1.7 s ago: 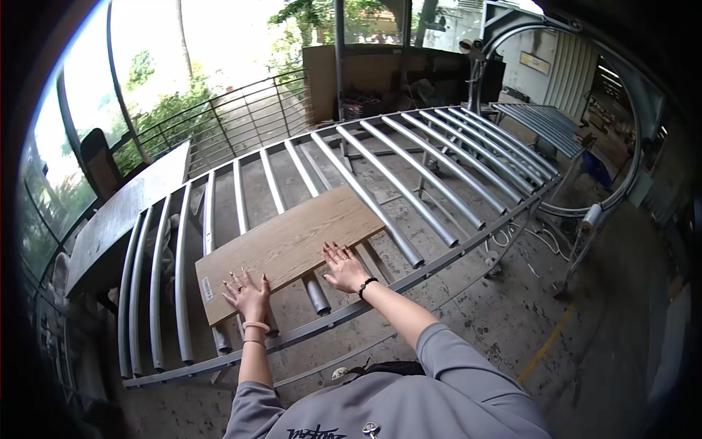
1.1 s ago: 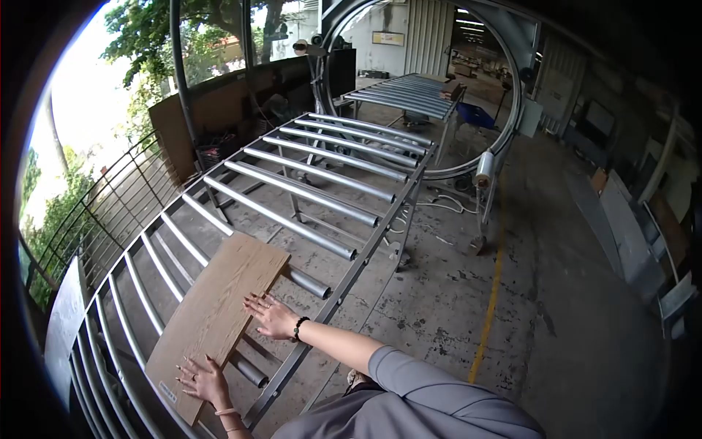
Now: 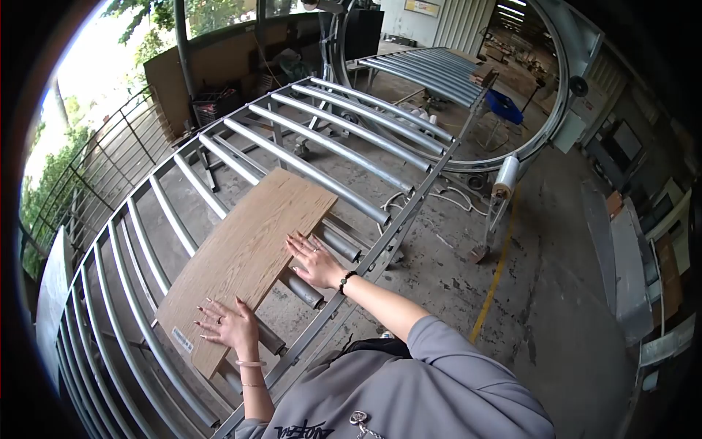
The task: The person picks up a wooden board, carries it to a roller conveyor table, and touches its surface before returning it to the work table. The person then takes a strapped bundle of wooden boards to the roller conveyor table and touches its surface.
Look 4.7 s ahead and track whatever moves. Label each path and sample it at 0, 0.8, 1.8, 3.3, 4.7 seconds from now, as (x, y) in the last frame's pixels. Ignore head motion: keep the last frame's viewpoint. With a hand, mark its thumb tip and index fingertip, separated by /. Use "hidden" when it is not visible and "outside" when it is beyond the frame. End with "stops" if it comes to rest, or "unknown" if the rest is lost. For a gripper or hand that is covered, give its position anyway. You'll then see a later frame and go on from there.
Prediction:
light wooden board with barcode label: (244, 259) (317, 192) (373, 145) (409, 116) (407, 131)
left hand: (238, 303)/(209, 302) (305, 230)/(275, 230) (378, 164)/(353, 162) (399, 140)/(383, 138) (331, 171)/(328, 193)

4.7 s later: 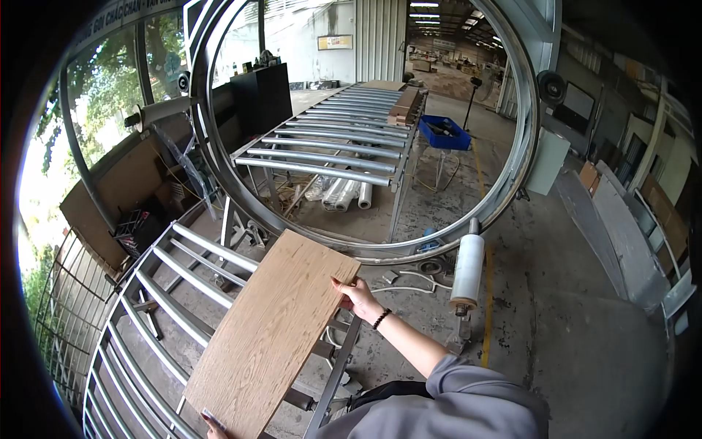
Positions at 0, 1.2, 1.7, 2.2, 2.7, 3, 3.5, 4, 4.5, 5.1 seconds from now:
light wooden board with barcode label: (271, 327) (563, 310) (611, 295) (623, 258) (605, 214) (588, 195) (566, 163) (531, 136) (509, 118) (497, 108)
left hand: (203, 415)/(217, 425) (455, 303)/(454, 325) (572, 252)/(562, 269) (596, 225)/(590, 237) (579, 203)/(577, 215) (564, 195)/(564, 206) (543, 159)/(542, 168) (516, 139)/(516, 147) (487, 118)/(488, 126) (474, 105)/(475, 111)
right hand: (334, 283)/(333, 278) (615, 333)/(614, 327) (639, 348)/(636, 346) (654, 306)/(651, 307) (633, 234)/(630, 233) (613, 203)/(609, 202) (594, 174)/(591, 173) (549, 137)/(546, 137) (531, 120)/(529, 121) (518, 111)/(518, 112)

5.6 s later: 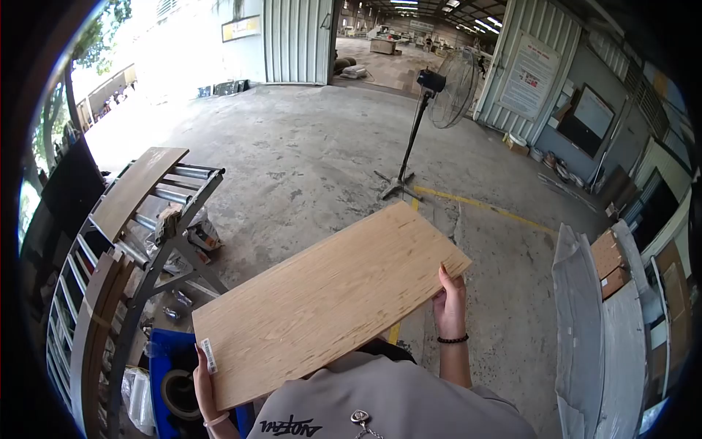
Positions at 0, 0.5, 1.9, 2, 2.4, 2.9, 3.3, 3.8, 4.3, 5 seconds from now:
light wooden board with barcode label: (329, 302) (299, 224) (197, 230) (196, 228) (195, 225) (188, 218) (185, 227) (179, 225) (176, 224) (179, 215)
grey-brown cloth rag: (168, 223) (168, 223) (168, 223) (168, 223) (168, 223) (168, 223) (168, 223) (168, 226) (173, 211) (165, 187)
left hand: (195, 348)/(219, 352) (182, 240)/(198, 257) (131, 237)/(141, 247) (132, 237)/(141, 247) (130, 242)/(138, 253) (170, 196)/(155, 189) (174, 204)/(159, 195) (162, 226)/(148, 235) (171, 203)/(172, 207) (146, 183)/(145, 189)
right hand: (444, 272)/(444, 263) (382, 159)/(379, 163) (230, 145)/(230, 146) (227, 145)/(226, 148) (226, 152)/(224, 152) (221, 155)/(220, 155) (224, 145)/(221, 155) (223, 141)/(220, 148) (222, 146)/(220, 151) (215, 152)/(216, 155)

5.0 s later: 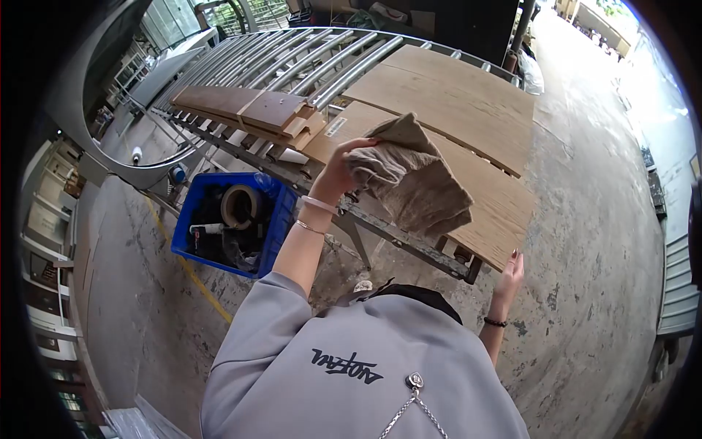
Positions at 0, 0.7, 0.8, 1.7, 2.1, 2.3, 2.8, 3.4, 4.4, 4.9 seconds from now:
light wooden board with barcode label: (461, 181) (427, 155) (427, 155) (427, 155) (427, 155) (427, 155) (427, 155) (427, 155) (427, 155) hidden
strapped bundle of brown boards: (241, 110) (241, 110) (241, 110) (234, 108) (233, 107) (228, 104) (215, 104) (204, 99) (217, 87) (217, 87)
grey-brown cloth rag: (408, 176) (413, 191) (408, 193) (407, 179) (407, 179) (407, 179) (407, 179) (407, 179) (407, 179) hidden
left hand: (367, 147)/(368, 145) (300, 240)/(298, 235) (288, 242)/(287, 237) (246, 281)/(249, 278) (255, 327)/(258, 331) (263, 327)/(267, 330) (264, 325)/(268, 326) (247, 357)/(251, 356) (177, 338)/(179, 338) (149, 294)/(151, 294)
right hand: (514, 254)/(517, 251) (402, 224)/(407, 197) (386, 227)/(388, 201) (285, 147)/(282, 127) (294, 135)/(285, 118) (287, 133)/(280, 117) (264, 122)/(259, 109) (239, 129)/(237, 110) (152, 217)/(149, 207) (136, 203)/(135, 198)

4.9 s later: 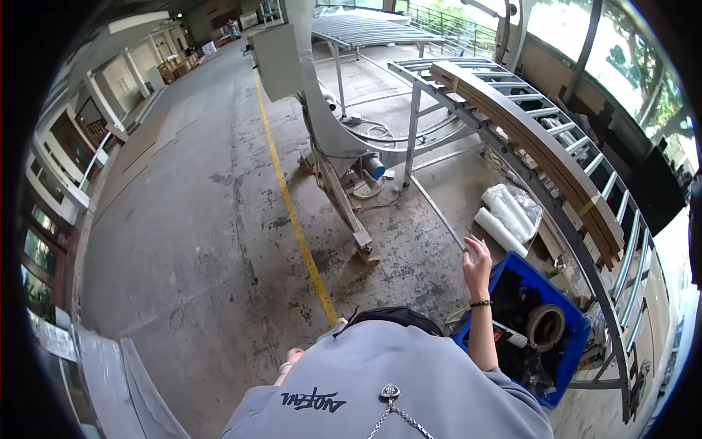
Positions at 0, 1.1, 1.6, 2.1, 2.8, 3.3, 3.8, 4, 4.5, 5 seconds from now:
left hand: (307, 345)/(307, 343) (234, 275)/(236, 276) (213, 195)/(213, 196) (213, 157)/(214, 159) (278, 76)/(280, 78) (323, 35)/(329, 35) outside outside outside (374, 16)/(384, 15)
right hand: (466, 251)/(466, 239) (262, 156)/(260, 152) (254, 120)/(252, 116) (252, 88)/(253, 86) (295, 63)/(299, 63) (329, 47)/(334, 46) (349, 40)/(354, 39) (362, 36)/(367, 36) (372, 45)/(377, 44) (384, 50)/(389, 50)

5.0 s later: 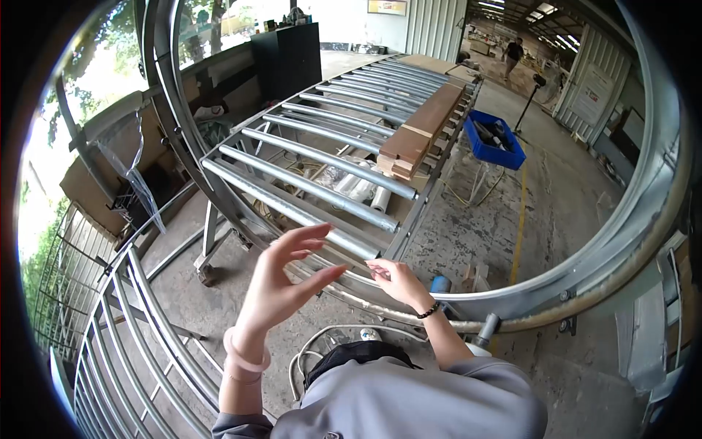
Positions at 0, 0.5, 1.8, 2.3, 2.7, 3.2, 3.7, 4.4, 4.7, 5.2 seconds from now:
strapped bundle of brown boards: (422, 126) (428, 126) (420, 133) (402, 158) (392, 169) (372, 188) (352, 212) (328, 241) (316, 255) (287, 276)
left hand: (345, 277)/(332, 229) (427, 164)/(396, 141) (400, 185)/(379, 154) (371, 220)/(349, 184) (344, 257)/(319, 215) (318, 291)/(270, 256) (260, 331)/(263, 334) (256, 379)/(281, 355) (250, 392)/(261, 374) (269, 414)/(260, 411)
right hand: (375, 274)/(369, 262) (431, 223)/(428, 217) (420, 211)/(414, 204) (401, 197)/(390, 176) (361, 232)/(322, 205) (339, 267)/(285, 248) (314, 299)/(257, 282) unknown

